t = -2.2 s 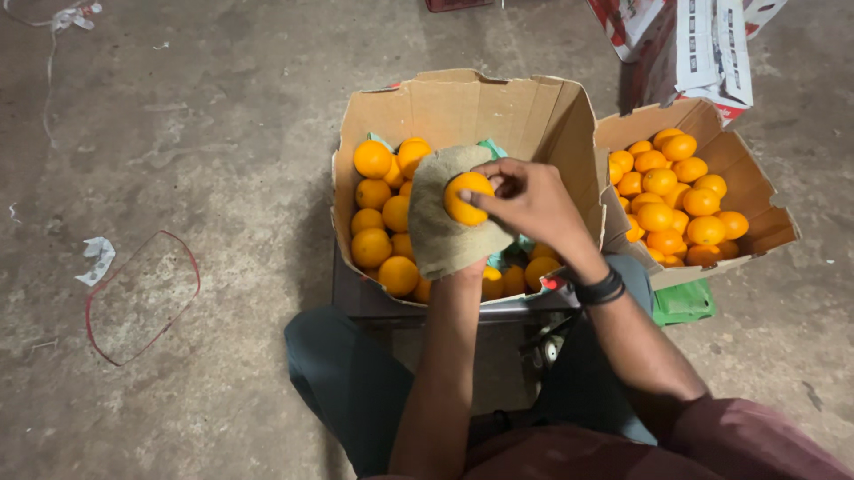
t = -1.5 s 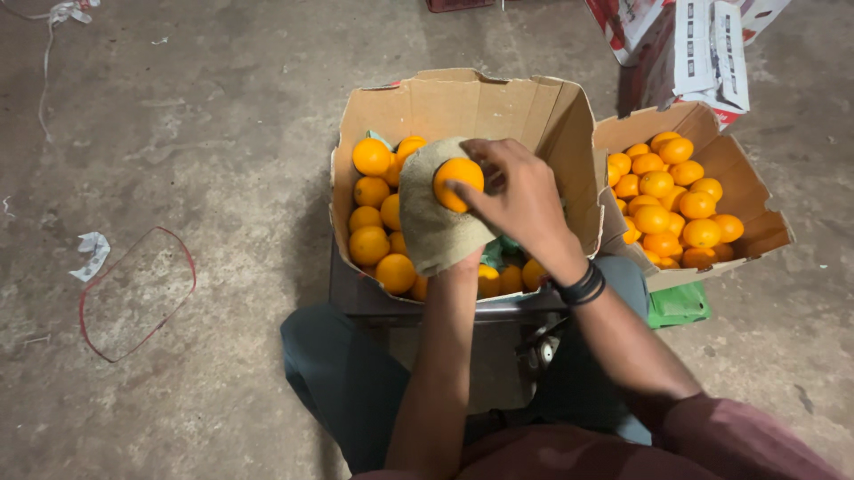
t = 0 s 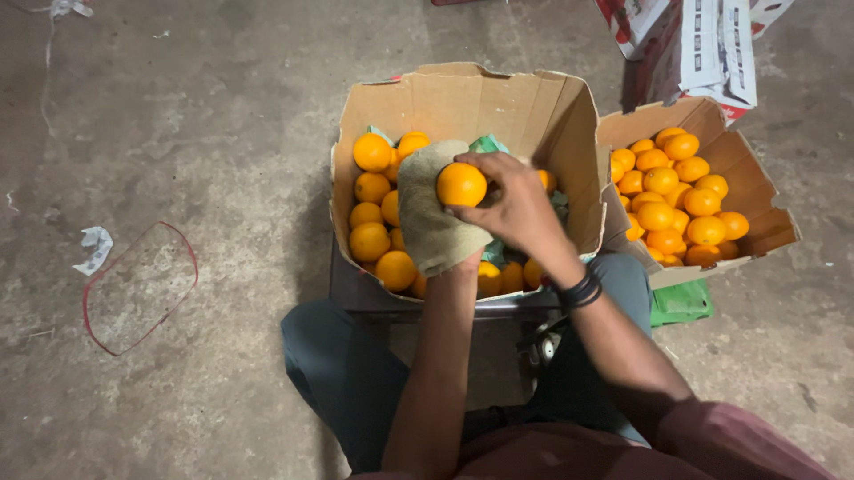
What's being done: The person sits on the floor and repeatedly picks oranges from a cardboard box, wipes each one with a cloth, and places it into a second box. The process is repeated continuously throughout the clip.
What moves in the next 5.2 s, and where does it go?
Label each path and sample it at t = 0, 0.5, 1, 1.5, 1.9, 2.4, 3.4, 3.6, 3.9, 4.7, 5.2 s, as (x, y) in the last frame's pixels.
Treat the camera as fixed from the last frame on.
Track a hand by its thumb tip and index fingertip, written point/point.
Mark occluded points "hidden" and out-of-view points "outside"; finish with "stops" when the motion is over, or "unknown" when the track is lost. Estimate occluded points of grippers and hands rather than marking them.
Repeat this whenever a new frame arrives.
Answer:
orange: (460, 187) (462, 183) (463, 180) (461, 184) (458, 179) (458, 179) (460, 191) (461, 178) (461, 195) (493, 215) (736, 158)
left hand: (436, 180)/(459, 158) (432, 178)/(457, 156) (432, 177)/(453, 155) (425, 181)/(448, 156) (423, 178)/(451, 153) (423, 178)/(451, 152) (425, 177)/(448, 154) (426, 176)/(450, 152) (426, 181)/(447, 158) (423, 185)/(445, 163) (417, 187)/(436, 165)
right hand: (455, 209)/(460, 158) (457, 204)/(465, 157) (455, 199)/(457, 156) (455, 201)/(457, 154) (455, 189)/(456, 150) (464, 187)/(461, 155) (458, 188)/(488, 197) (456, 180)/(478, 155) (461, 207)/(484, 188) (499, 219)/(499, 194) (751, 135)/(785, 119)

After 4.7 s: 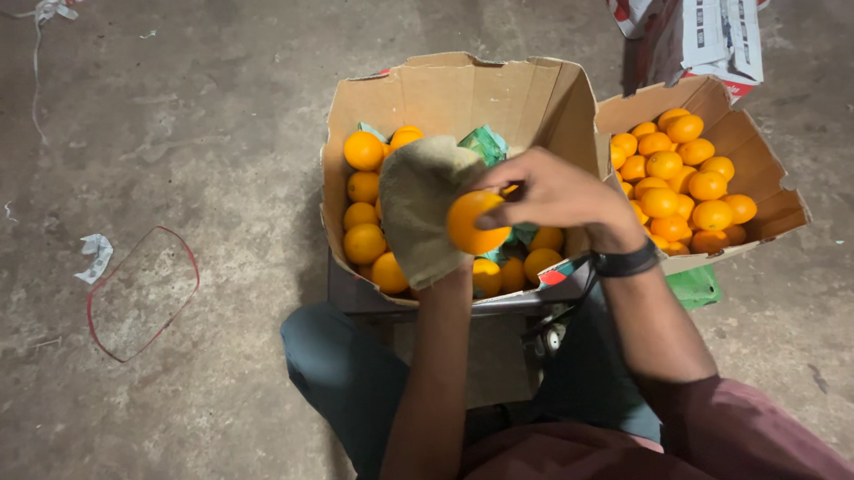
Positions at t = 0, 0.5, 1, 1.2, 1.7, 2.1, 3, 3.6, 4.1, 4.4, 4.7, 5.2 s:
beige cloth: (424, 208) (433, 209) (417, 221) (412, 225) (419, 222) (429, 216) (441, 221) (445, 224) (437, 224) (442, 218) (444, 223) (438, 224)
orange: (478, 221) (726, 153) hidden hidden hidden hidden hidden hidden hidden hidden hidden hidden
orange: (407, 144) (407, 144) (407, 144) (407, 144) (422, 159) (439, 194) (452, 193) (458, 207) (444, 203) stops
left hand: (406, 193)/(427, 170) (401, 195)/(419, 171) (400, 197)/(417, 173) (394, 195)/(411, 172) (395, 198)/(413, 173) (409, 189)/(426, 164) (436, 188)/(455, 166) (429, 196)/(449, 173) (420, 189)/(445, 164) (422, 181)/(453, 157) (429, 182)/(464, 159) (416, 184)/(439, 160)
right hand: (484, 226)/(483, 200) (740, 130)/(775, 112) (497, 124)/(491, 114) (464, 171)/(443, 144) (441, 182)/(409, 154) (465, 184)/(454, 133) (458, 197)/(456, 169) (453, 208)/(462, 185) (453, 209)/(457, 180) (467, 206)/(466, 171) (456, 197)/(457, 176) (449, 195)/(458, 175)

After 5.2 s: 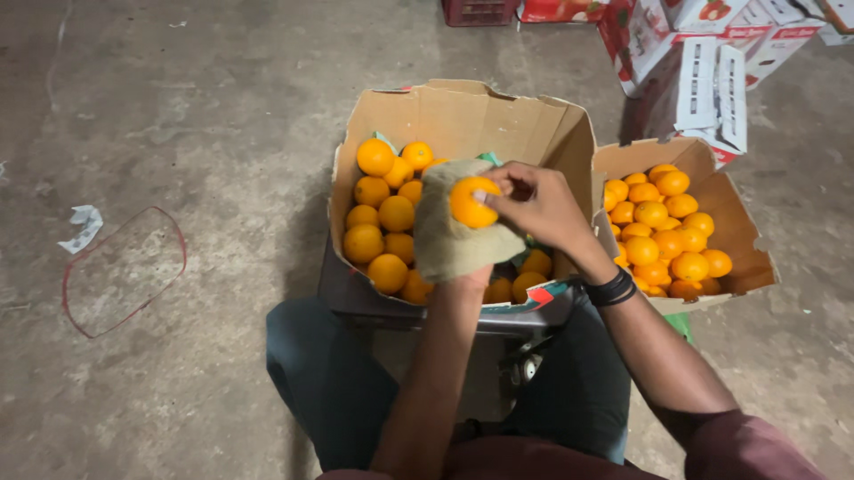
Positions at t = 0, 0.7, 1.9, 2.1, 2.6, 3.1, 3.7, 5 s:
beige cloth: (459, 227) (463, 220) (444, 203) (444, 204) (449, 197) (447, 208) (446, 210) (432, 217)
orange: (475, 201) (480, 200) (471, 189) (470, 187) (477, 179) (475, 187) (475, 193) (453, 205)
left hand: (445, 186)/(469, 168) (448, 177)/(475, 165) (454, 172)/(473, 159) (441, 166)/(465, 157) (439, 162)/(464, 147) (444, 173)/(466, 155) (431, 178)/(452, 159) (412, 190)/(439, 167)
right hand: (477, 199)/(486, 183) (484, 184)/(504, 188) (474, 209)/(485, 165) (474, 200)/(490, 171) (483, 210)/(475, 150) (477, 217)/(465, 163) (479, 225)/(473, 170) (476, 239)/(461, 213)

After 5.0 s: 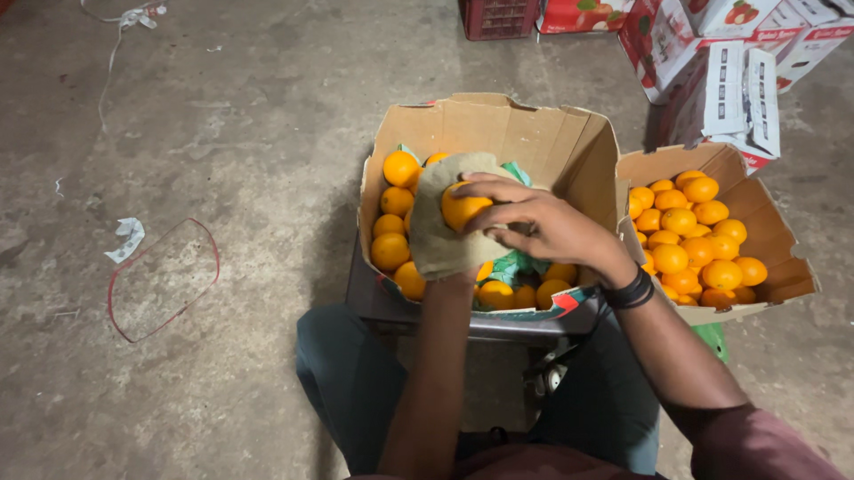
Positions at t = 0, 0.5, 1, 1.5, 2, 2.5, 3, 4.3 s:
beige cloth: (448, 221) (453, 214) (458, 218) (461, 216) (458, 215) (457, 207) (458, 208) (462, 221)
orange: (466, 207) (474, 206) (480, 212) (490, 207) (485, 201) (489, 195) (489, 202) (491, 192)
left hand: (429, 196)/(455, 173) (441, 190)/(472, 170) (446, 191)/(470, 163) (472, 213)/(476, 172) (464, 203)/(473, 167) (452, 193)/(465, 161) (454, 191)/(469, 161) (453, 198)/(473, 173)
right hand: (489, 240)/(474, 215) (486, 231)/(475, 188) (490, 230)/(486, 185) (488, 226)/(484, 184) (489, 227)/(485, 173) (491, 226)/(494, 171) (491, 230)/(497, 172) (497, 223)/(498, 169)

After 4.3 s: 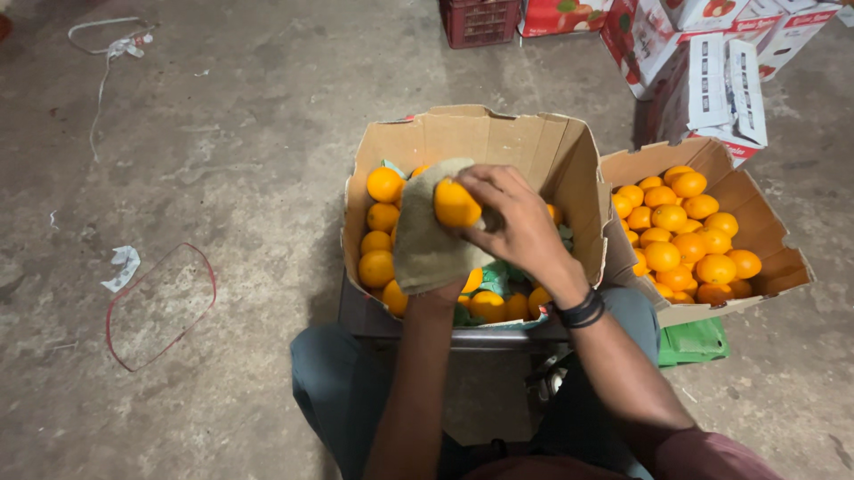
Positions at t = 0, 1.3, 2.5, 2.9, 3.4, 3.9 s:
orange: (456, 204) (458, 226) (462, 241) (462, 237) (456, 239) (452, 232)
right hand: (463, 235)/(458, 182) (458, 260)/(445, 195) (463, 264)/(456, 215) (463, 268)/(455, 214) (460, 268)/(445, 212) (453, 253)/(443, 206)

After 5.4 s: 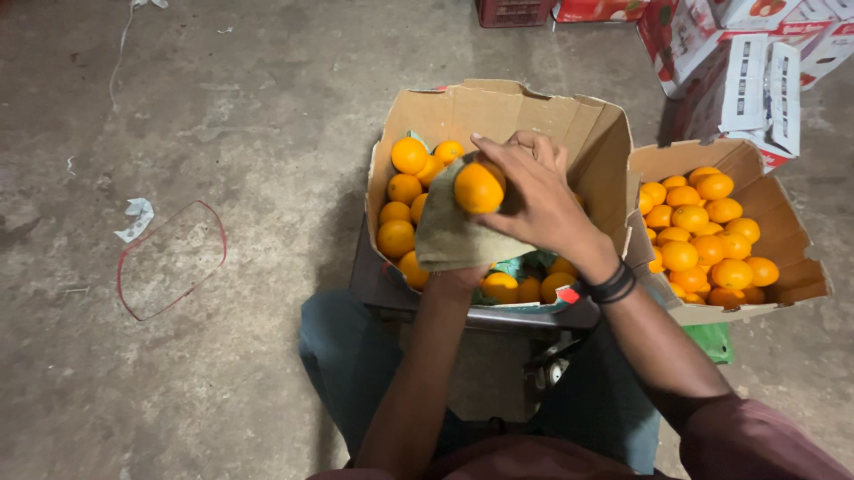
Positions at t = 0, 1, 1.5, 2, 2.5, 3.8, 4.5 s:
beige cloth: (459, 221) (456, 224) (458, 222) (478, 221) (449, 226) (455, 226) (469, 229)
orange: (479, 187) (477, 209) (488, 209) (563, 159) (751, 237) stops
orange: hidden hidden hidden hidden hidden (464, 213) (488, 223)
left hand: (454, 187)/(478, 167) (451, 193)/(478, 173) (455, 192)/(480, 170) (453, 198)/(477, 178) (431, 199)/(453, 180) (437, 198)/(461, 183) (457, 199)/(489, 187)
right hand: (478, 223)/(478, 138) (472, 228)/(479, 181) (490, 234)/(481, 183) (554, 193)/(574, 148) (569, 163)/(581, 135) (490, 237)/(474, 186) (499, 212)/(507, 204)

